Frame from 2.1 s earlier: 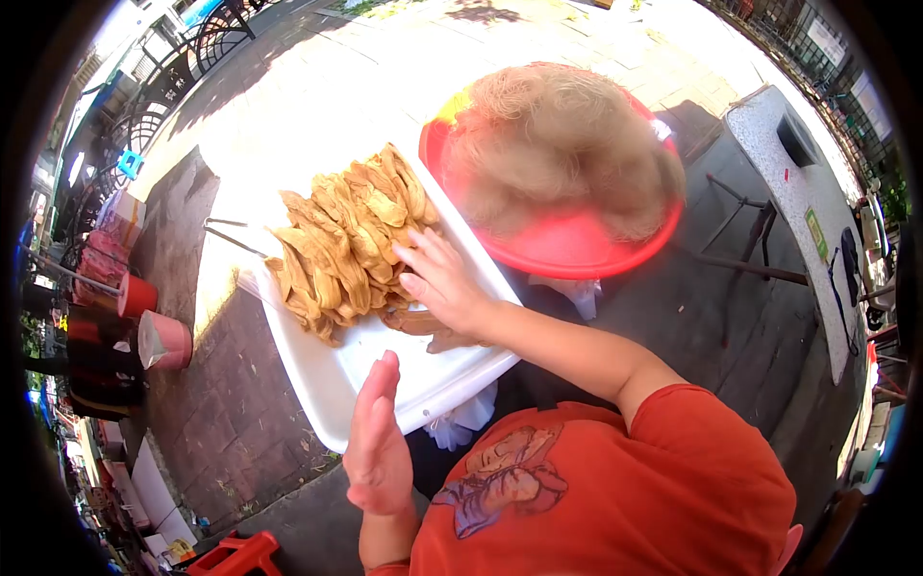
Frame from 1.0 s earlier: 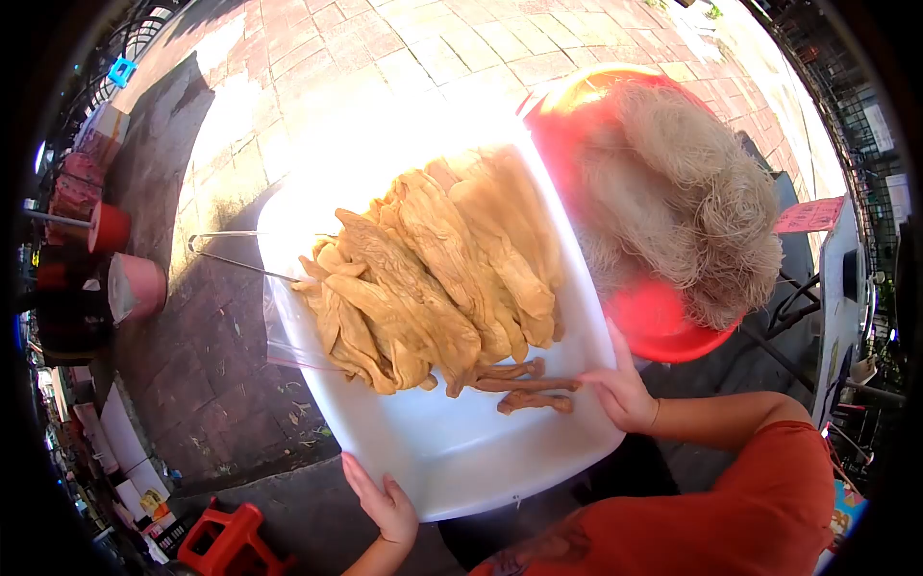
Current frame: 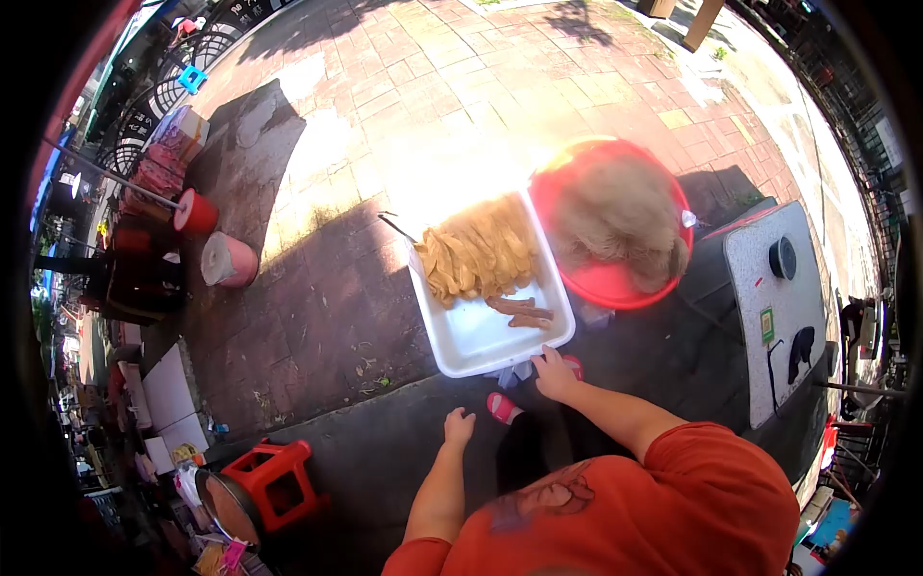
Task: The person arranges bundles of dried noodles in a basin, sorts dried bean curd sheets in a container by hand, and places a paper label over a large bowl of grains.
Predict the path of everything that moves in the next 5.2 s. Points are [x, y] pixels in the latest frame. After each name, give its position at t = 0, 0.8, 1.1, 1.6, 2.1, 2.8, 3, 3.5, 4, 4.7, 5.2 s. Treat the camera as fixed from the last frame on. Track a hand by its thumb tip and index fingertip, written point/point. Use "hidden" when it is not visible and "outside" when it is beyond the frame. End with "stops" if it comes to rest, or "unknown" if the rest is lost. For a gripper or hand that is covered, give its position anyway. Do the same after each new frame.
small round bundle of dried noodles: [656, 262] [656, 262] [656, 262] [656, 262] [692, 212] [660, 253] [663, 247] [689, 225] [676, 239] [665, 262] [692, 248]
large knotted bundle of dried noodles: hidden hidden [605, 233] [605, 233] [605, 233] [606, 236] [604, 232] [610, 227] [623, 239] [647, 227] [621, 214]
left hand: [472, 414]/[461, 408] [476, 380]/[510, 381] [621, 282]/[628, 289] [680, 244]/[660, 249] [658, 238]/[644, 238] [650, 232]/[643, 229] [649, 226]/[640, 221] [649, 217]/[640, 217] [655, 241]/[650, 232] [667, 207]/[664, 197] [628, 153]/[628, 150]
right hand: [541, 377]/[537, 356] [544, 386]/[529, 363] [644, 275]/[644, 254] [676, 255]/[689, 243] [701, 204]/[708, 187] [666, 251]/[678, 240] [674, 246]/[680, 236] [696, 212]/[691, 209] [684, 240]/[679, 237] [670, 254]/[669, 257] [704, 240]/[692, 244]

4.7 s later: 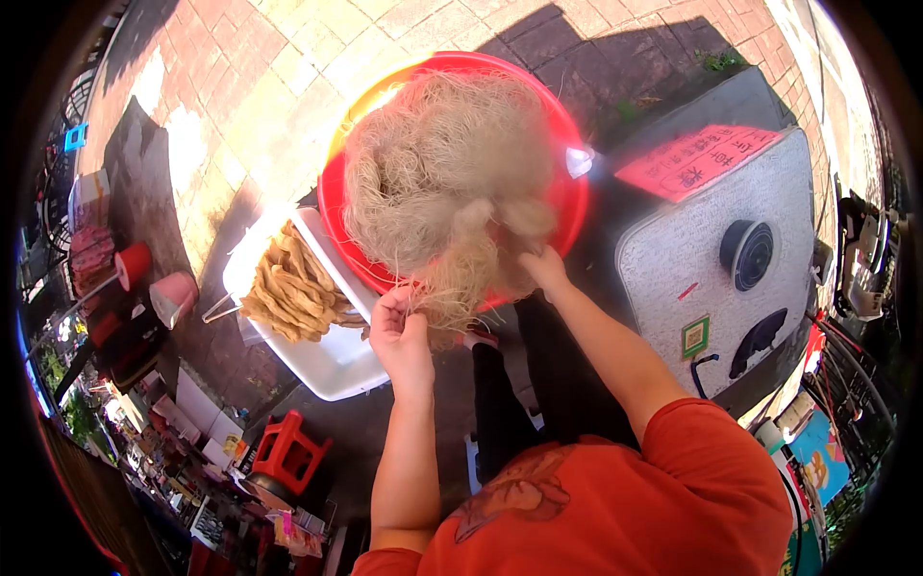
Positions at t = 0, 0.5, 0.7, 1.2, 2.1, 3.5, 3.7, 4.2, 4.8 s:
small round bundle of dried noodles: [516, 266] [525, 298] [525, 281] [524, 300] [494, 191] hidden hidden hidden hidden
large knotted bundle of dried noodles: [444, 266] [417, 229] [418, 230] [426, 235] [418, 221] hidden hidden hidden hidden
left hand: [417, 309]/[411, 290] [352, 191]/[356, 176] [362, 184]/[357, 180] [427, 259]/[382, 243] [364, 237]/[340, 227] [485, 523]/[495, 516] [478, 521]/[487, 516] [425, 543]/[433, 539] [397, 557]/[402, 555]
right hand: [520, 258]/[530, 247] [548, 285]/[536, 277] [550, 270]/[530, 266] [539, 293]/[524, 275] [490, 182]/[501, 163] [409, 459]/[401, 445] [424, 439]/[417, 425] [339, 479]/[338, 471] [337, 507]/[337, 501]

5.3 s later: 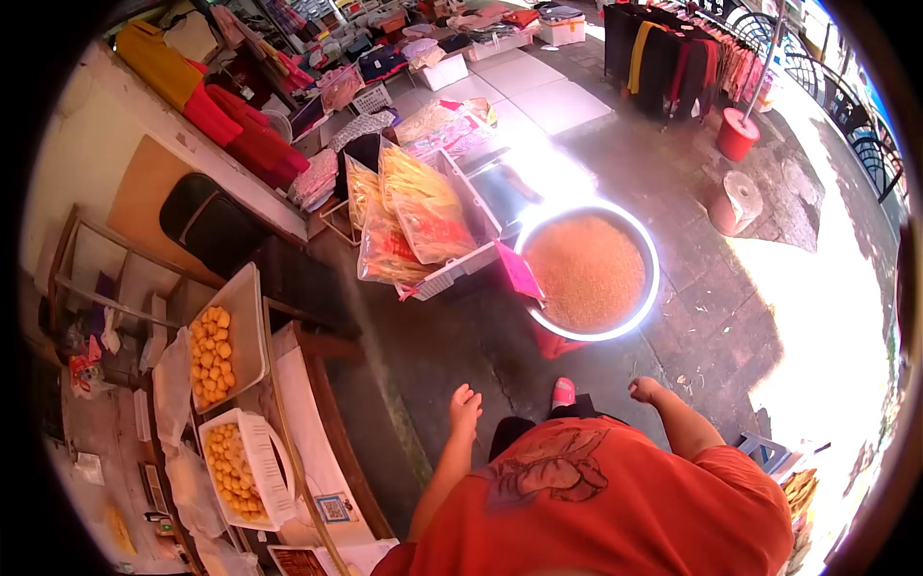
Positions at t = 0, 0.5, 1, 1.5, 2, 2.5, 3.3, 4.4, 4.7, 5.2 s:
clear bag of dried bean curd sticks: [427, 209] [430, 227] [440, 194] [433, 200] [444, 212] [442, 241] stops
pink paper label with handwriting: [519, 272] [519, 272] [519, 272] [519, 272] [519, 272] [519, 272] [522, 273] [538, 281] [537, 290] [523, 295]
left hand: [471, 393]/[463, 385] [417, 229]/[403, 236] [420, 176]/[421, 181] [404, 158]/[415, 161] [411, 182]/[413, 187] [420, 230]/[434, 224] [515, 238]/[524, 253] [550, 247]/[560, 253] [544, 254]/[555, 262] [538, 270]/[546, 280]
right hand: [632, 392]/[629, 390] [612, 349]/[612, 346] [568, 397]/[574, 396] [550, 390]/[557, 390] [544, 409]/[552, 410] [542, 378]/[548, 379] [550, 313]/[544, 318] [570, 274]/[568, 269] [565, 284]/[562, 280] [550, 301]/[553, 303]

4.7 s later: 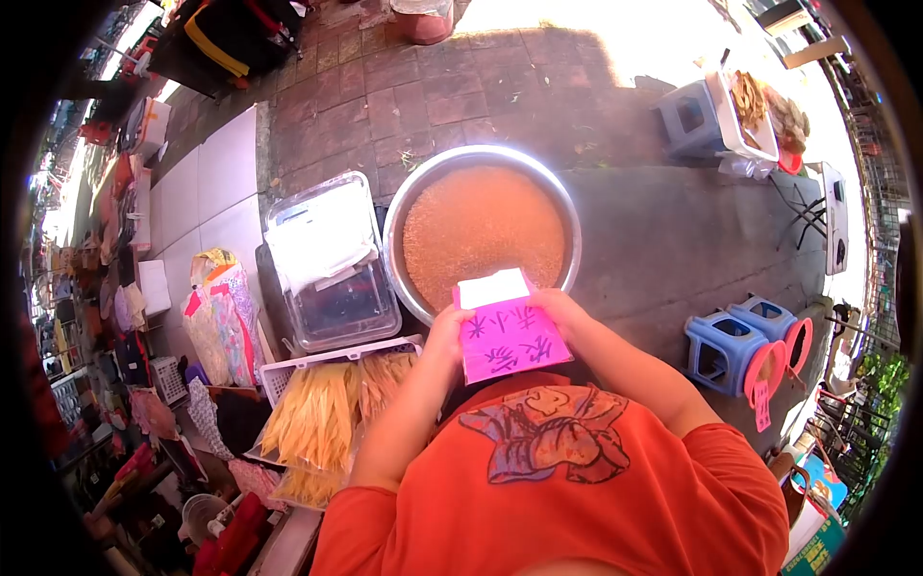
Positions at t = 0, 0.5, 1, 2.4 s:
left hand: [473, 312]/[482, 297] [475, 312]/[485, 304] [464, 296]/[467, 276] [469, 317]/[478, 314]
right hand: [526, 302]/[515, 301] [517, 310]/[515, 303] [512, 284]/[512, 266] [515, 304]/[516, 303]

